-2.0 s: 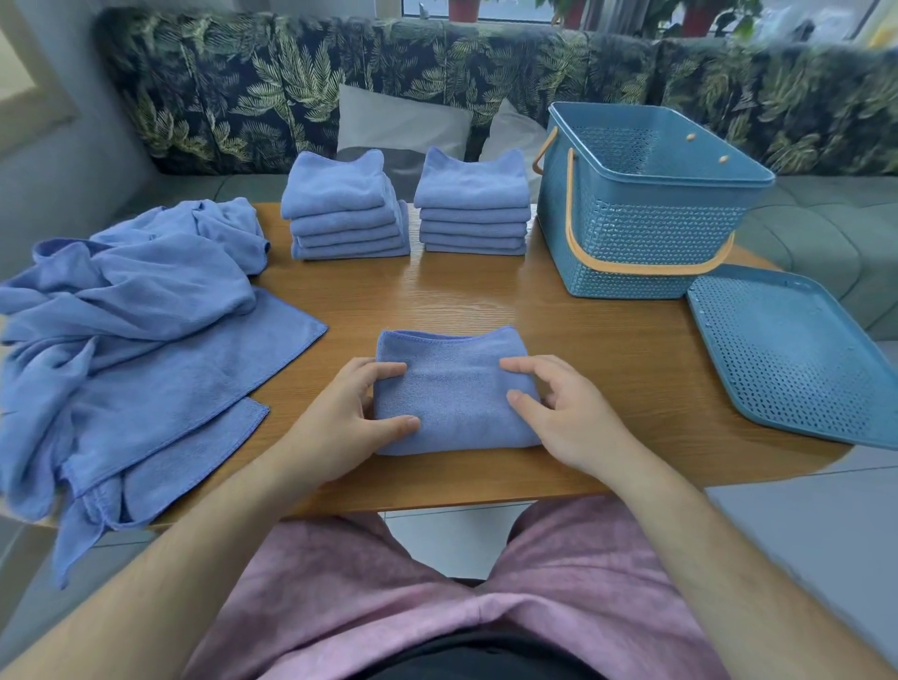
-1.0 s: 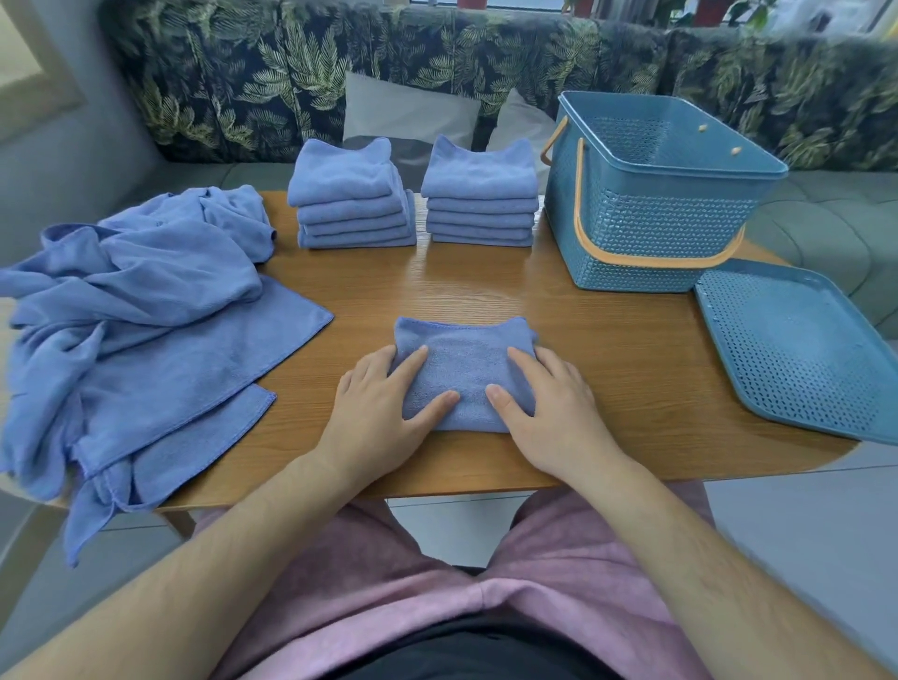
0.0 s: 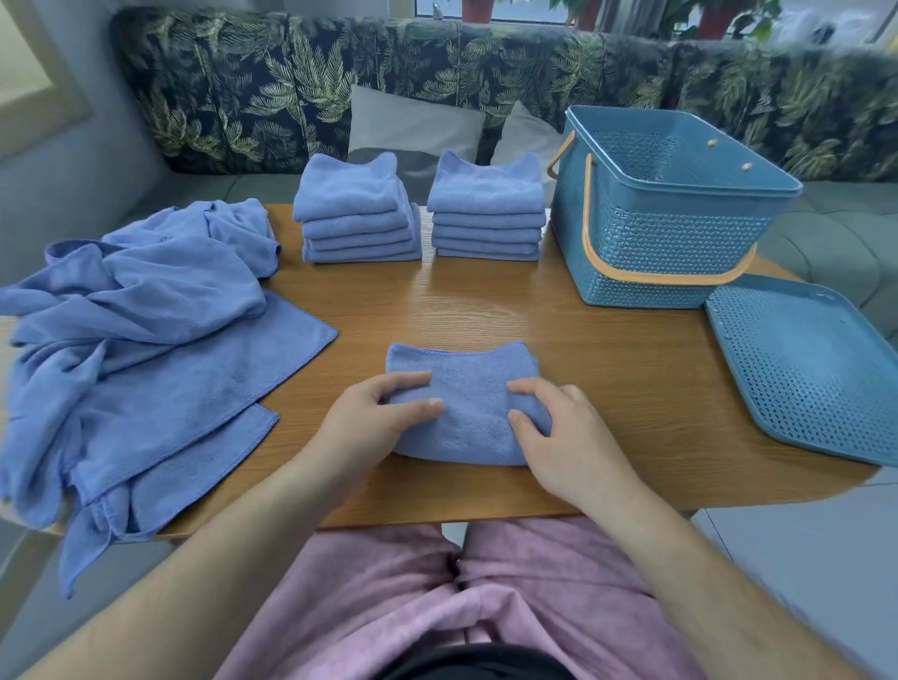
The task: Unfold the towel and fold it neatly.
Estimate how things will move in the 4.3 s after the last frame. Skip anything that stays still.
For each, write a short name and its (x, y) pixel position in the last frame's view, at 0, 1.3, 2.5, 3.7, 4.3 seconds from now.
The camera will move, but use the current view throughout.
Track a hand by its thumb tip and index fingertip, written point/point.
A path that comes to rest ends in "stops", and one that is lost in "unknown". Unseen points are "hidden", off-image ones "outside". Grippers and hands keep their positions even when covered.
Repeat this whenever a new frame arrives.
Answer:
blue microfiber towel: (464, 402) (341, 153) (342, 175) stops
blue microfiber towel with logo: (149, 283) (149, 283) (108, 278) (420, 349) (389, 358)
left hand: (446, 406)/(436, 377) (302, 149)/(303, 135) (164, 277)/(168, 283) (435, 378)/(430, 341) (381, 362)/(377, 339)
right hand: (513, 411)/(507, 383) (387, 150)/(379, 135) (202, 287)/(203, 287) (554, 384)/(522, 343) (462, 351)/(460, 352)

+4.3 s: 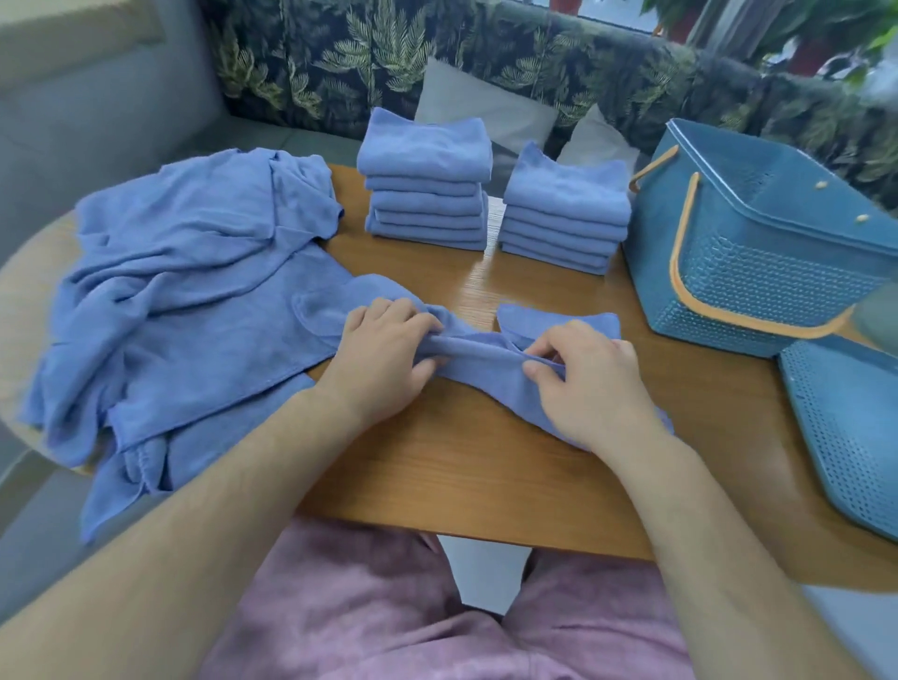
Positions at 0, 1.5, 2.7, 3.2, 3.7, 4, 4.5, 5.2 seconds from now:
blue microfiber towel with logo: (477, 358) (520, 342) (494, 353) (487, 372) (488, 380) (485, 379) (485, 369) (523, 311)
left hand: (438, 354)/(436, 328) (419, 280)/(418, 299) (376, 269)/(376, 277) (455, 318)/(443, 328) (478, 323)/(462, 329) (460, 321)/(452, 327) (435, 298)/(433, 301) (402, 158)/(395, 184)
right hand: (530, 360)/(528, 361) (610, 260)/(596, 307) (582, 296)/(588, 291) (525, 334)/(524, 340) (478, 324)/(449, 332) (482, 348)/(491, 353) (532, 334)/(533, 315) (686, 196)/(686, 184)

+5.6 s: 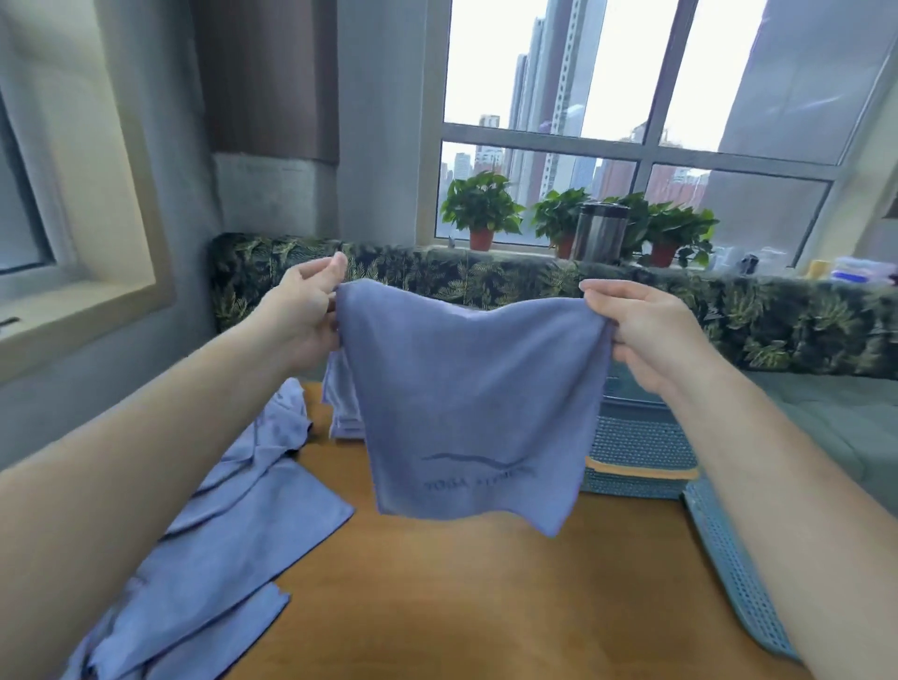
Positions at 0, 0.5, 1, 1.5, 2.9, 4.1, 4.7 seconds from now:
blue microfiber towel with logo: (473, 400) (471, 388) (486, 400) (459, 412) (466, 547) (468, 639) (479, 621)
left hand: (346, 256)/(346, 271) (352, 263)/(374, 246) (370, 267)/(367, 245) (388, 291)/(379, 297) (378, 523)/(365, 580) (415, 541)/(402, 516) (394, 516)/(384, 495)
right hand: (582, 296)/(577, 290) (623, 291)/(609, 271) (638, 279)/(629, 267) (587, 322)/(579, 321) (570, 543)/(576, 606) (451, 565)/(450, 548) (408, 539)/(408, 507)

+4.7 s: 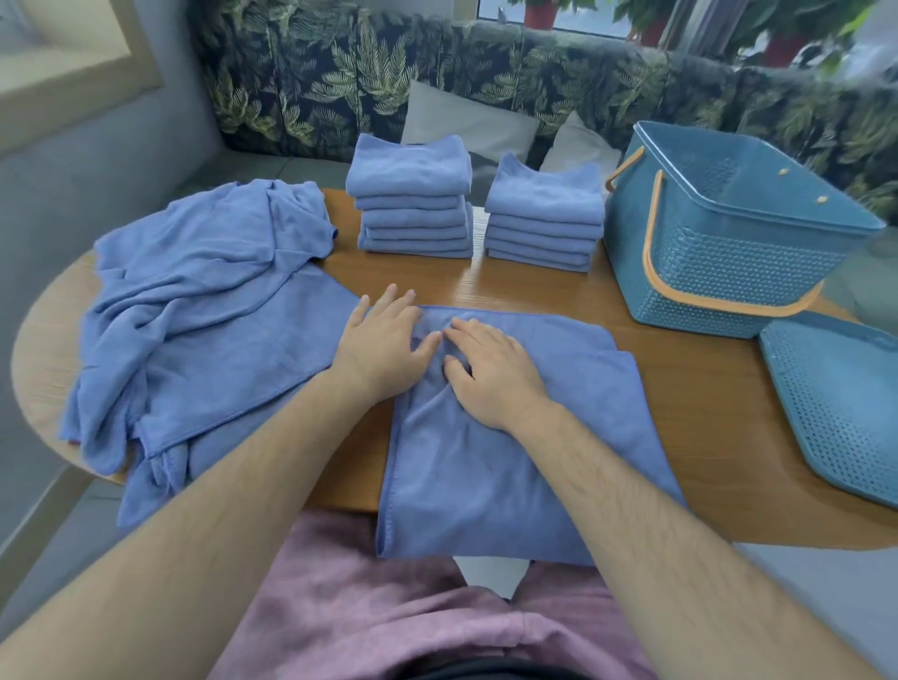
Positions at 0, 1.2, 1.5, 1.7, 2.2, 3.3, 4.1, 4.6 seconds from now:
left hand: (435, 332)/(422, 312) (428, 340)/(422, 341) (423, 337)/(416, 340) (422, 333)/(416, 336) (419, 327)/(410, 332) (415, 325)/(417, 335) (417, 319)/(415, 323) (405, 323)/(416, 308)
right hand: (450, 355)/(448, 325) (611, 366)/(611, 364) (621, 369)/(618, 349) (618, 365)/(611, 348) (611, 350)/(614, 356) (604, 361)/(602, 361) (616, 346)/(622, 344) (619, 352)/(620, 347)

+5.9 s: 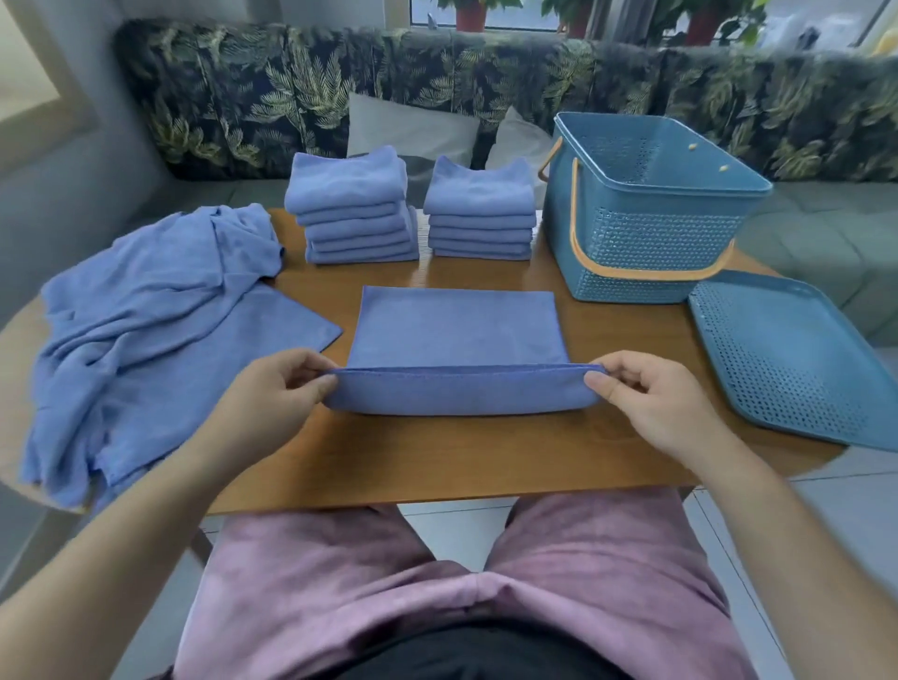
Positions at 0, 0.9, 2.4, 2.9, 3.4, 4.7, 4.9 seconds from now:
blue microfiber towel with logo: (460, 355) (458, 337) (464, 334) (458, 358) (459, 360) (457, 370) (464, 362)
left hand: (332, 379)/(339, 380) (364, 296)/(363, 298) (443, 325)/(450, 309) (442, 376)/(441, 346) (436, 433)/(432, 415) (415, 335)/(420, 356) (431, 375)/(420, 328)
right hand: (586, 379)/(584, 383) (544, 305)/(546, 309) (457, 344)/(457, 332) (485, 382)/(473, 365) (539, 438)/(507, 419) (505, 369)/(511, 371) (509, 354)/(512, 355)

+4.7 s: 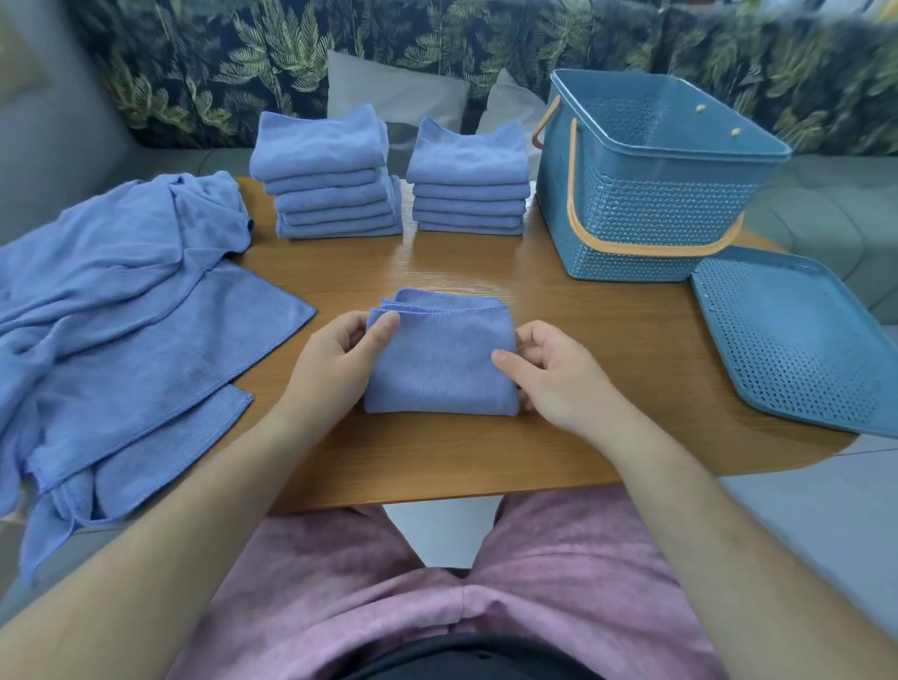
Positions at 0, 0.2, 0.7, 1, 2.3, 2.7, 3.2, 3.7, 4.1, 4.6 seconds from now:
blue microfiber towel with logo: (442, 356) (450, 348) (450, 343) (444, 341) (465, 154) (476, 99) (466, 137) stops
left hand: (395, 318)/(401, 341) (414, 362)/(401, 310) (400, 359)/(411, 336) (403, 343)/(398, 331) (423, 153)/(430, 120) (440, 100)/(448, 70) (463, 175)/(458, 151) (385, 227)/(392, 232) (204, 266)/(218, 250) (123, 272)/(132, 262)
right hand: (495, 354)/(502, 357) (500, 337)/(504, 339) (494, 359)/(484, 331) (485, 348)/(499, 316) (499, 173)/(508, 134) (501, 117)/(509, 98) (475, 168)/(473, 153) (396, 219)/(394, 227) (230, 252)/(224, 250) (189, 276)/(170, 263)

